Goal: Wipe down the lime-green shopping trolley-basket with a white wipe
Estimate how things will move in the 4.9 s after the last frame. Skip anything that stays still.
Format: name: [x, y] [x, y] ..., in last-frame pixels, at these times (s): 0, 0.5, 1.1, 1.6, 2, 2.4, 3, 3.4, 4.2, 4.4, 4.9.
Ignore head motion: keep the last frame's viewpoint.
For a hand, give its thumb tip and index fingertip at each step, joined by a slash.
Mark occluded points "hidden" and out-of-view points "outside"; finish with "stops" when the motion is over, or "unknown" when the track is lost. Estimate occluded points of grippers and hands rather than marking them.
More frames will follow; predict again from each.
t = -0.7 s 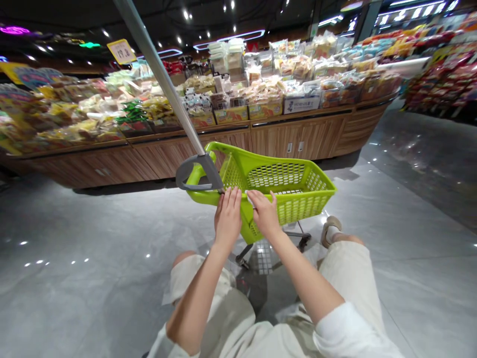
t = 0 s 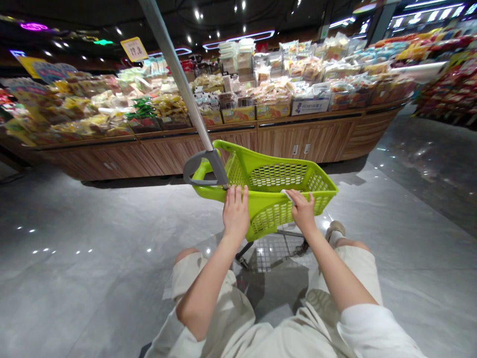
white wipe: [286, 194] [267, 198] [255, 198] [263, 200] [294, 202] [259, 197] [267, 191] [247, 185] [265, 192] [283, 193] [285, 195]
left hand: [242, 204]/[245, 186] [251, 209]/[254, 190] [250, 210]/[252, 191] [249, 211]/[250, 192] [246, 213]/[250, 191] [243, 209]/[247, 189] [242, 197]/[245, 181] [243, 197]/[245, 181] [242, 200]/[244, 183] stops
right hand: [294, 205]/[285, 191] [276, 210]/[265, 193] [266, 215]/[253, 195] [274, 214]/[261, 197] [299, 217]/[289, 198] [272, 212]/[259, 194] [278, 202]/[267, 188] [256, 199]/[244, 184] [278, 210]/[265, 190] [288, 209]/[279, 191] [292, 210]/[282, 192]

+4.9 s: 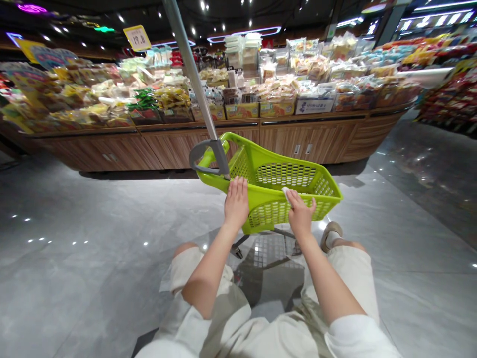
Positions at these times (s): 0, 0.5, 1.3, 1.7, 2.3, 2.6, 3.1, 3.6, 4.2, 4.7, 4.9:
white wipe: [286, 193] [261, 188] [292, 191] [249, 183] [263, 188] [264, 187] [249, 183] [271, 189] [282, 190] [275, 189] [282, 190]
right hand: [293, 208]/[284, 191] [273, 204]/[261, 186] [298, 206]/[291, 190] [254, 198]/[243, 182] [270, 202]/[260, 186] [275, 206]/[263, 187] [255, 198]/[244, 182] [276, 202]/[268, 186] [287, 205]/[278, 188] stops

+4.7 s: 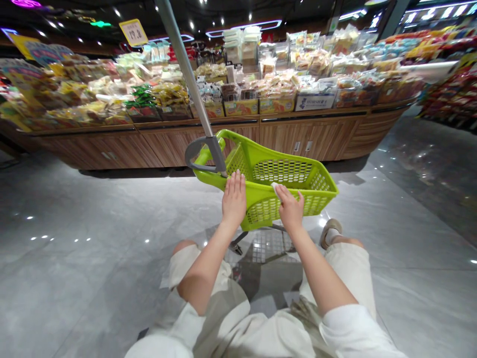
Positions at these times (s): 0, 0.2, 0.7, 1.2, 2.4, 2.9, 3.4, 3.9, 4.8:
white wipe: [274, 187] [281, 188] [282, 187] [248, 182] [248, 182] [251, 183] [285, 188] [283, 188] [257, 184]
right hand: [285, 204]/[274, 186] [285, 201]/[277, 185] [290, 205]/[280, 186] [259, 200]/[246, 181] [257, 199]/[245, 181] [261, 199]/[250, 182] [289, 201]/[281, 186] [293, 204]/[282, 187] [265, 198]/[255, 184]

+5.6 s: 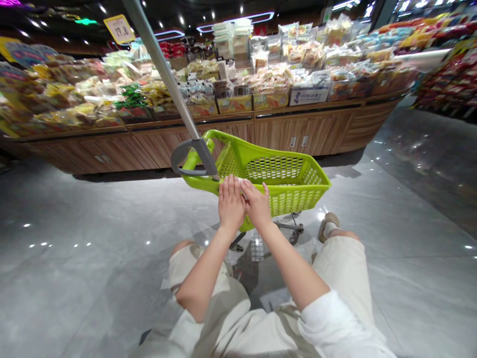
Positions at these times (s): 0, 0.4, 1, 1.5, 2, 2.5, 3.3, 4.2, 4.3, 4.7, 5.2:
white wipe: [241, 183] [281, 185] [287, 186] [263, 186] [240, 183] [270, 186] [248, 184] [247, 185] [266, 186] [243, 184] [284, 187]
right hand: [247, 198]/[236, 183] [287, 199]/[278, 183] [295, 201]/[286, 185] [277, 203]/[263, 185] [247, 198]/[235, 183] [279, 198]/[269, 184] [258, 198]/[246, 184] [259, 202]/[245, 185] [280, 203]/[266, 185] [251, 197]/[241, 183] [290, 198]/[280, 184]

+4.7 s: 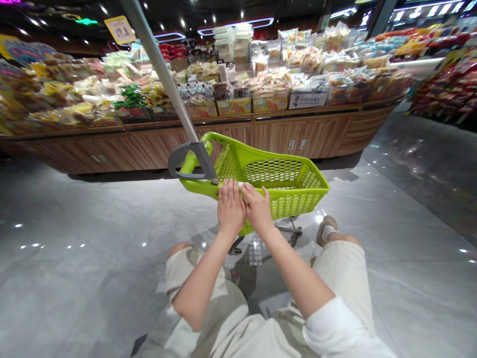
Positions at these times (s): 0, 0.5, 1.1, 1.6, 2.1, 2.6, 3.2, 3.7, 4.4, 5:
lime-green shopping trolley: [254, 184] [253, 184] [252, 185] [251, 185] [253, 185] [251, 184] [248, 185] [241, 186] [230, 190] [228, 189]
white wipe: [242, 186] [283, 189] [282, 190] [252, 189] [239, 186] [263, 190] [269, 190] [268, 193] [306, 199] [305, 200]
left hand: [240, 198]/[236, 181] [241, 198]/[236, 181] [239, 198]/[234, 181] [239, 198]/[233, 181] [240, 198]/[235, 182] [239, 199]/[234, 181] [235, 199]/[230, 182] [224, 200]/[222, 184] [259, 214]/[260, 194] [260, 215]/[261, 194]
right hand: [250, 200]/[240, 186] [289, 201]/[279, 187] [290, 205]/[281, 188] [264, 204]/[251, 188] [242, 201]/[232, 186] [271, 204]/[261, 187] [276, 205]/[266, 189] [281, 210]/[268, 193] [310, 212]/[302, 193] [309, 213]/[303, 194]

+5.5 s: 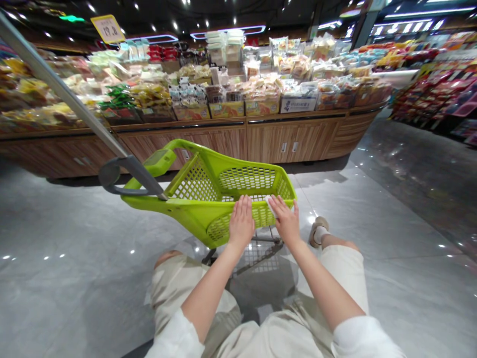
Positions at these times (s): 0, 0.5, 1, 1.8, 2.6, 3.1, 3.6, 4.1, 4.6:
white wipe: [269, 202] [254, 202] [264, 206] [259, 208] [288, 204] [281, 205] [265, 208] [253, 207] [253, 205]
right hand: [281, 217]/[269, 199] [263, 219]/[251, 201] [270, 216]/[262, 197] [268, 220]/[256, 201] [294, 218]/[288, 199] [289, 220]/[280, 199] [275, 221]/[264, 202] [261, 220]/[249, 202] [260, 217]/[250, 200]

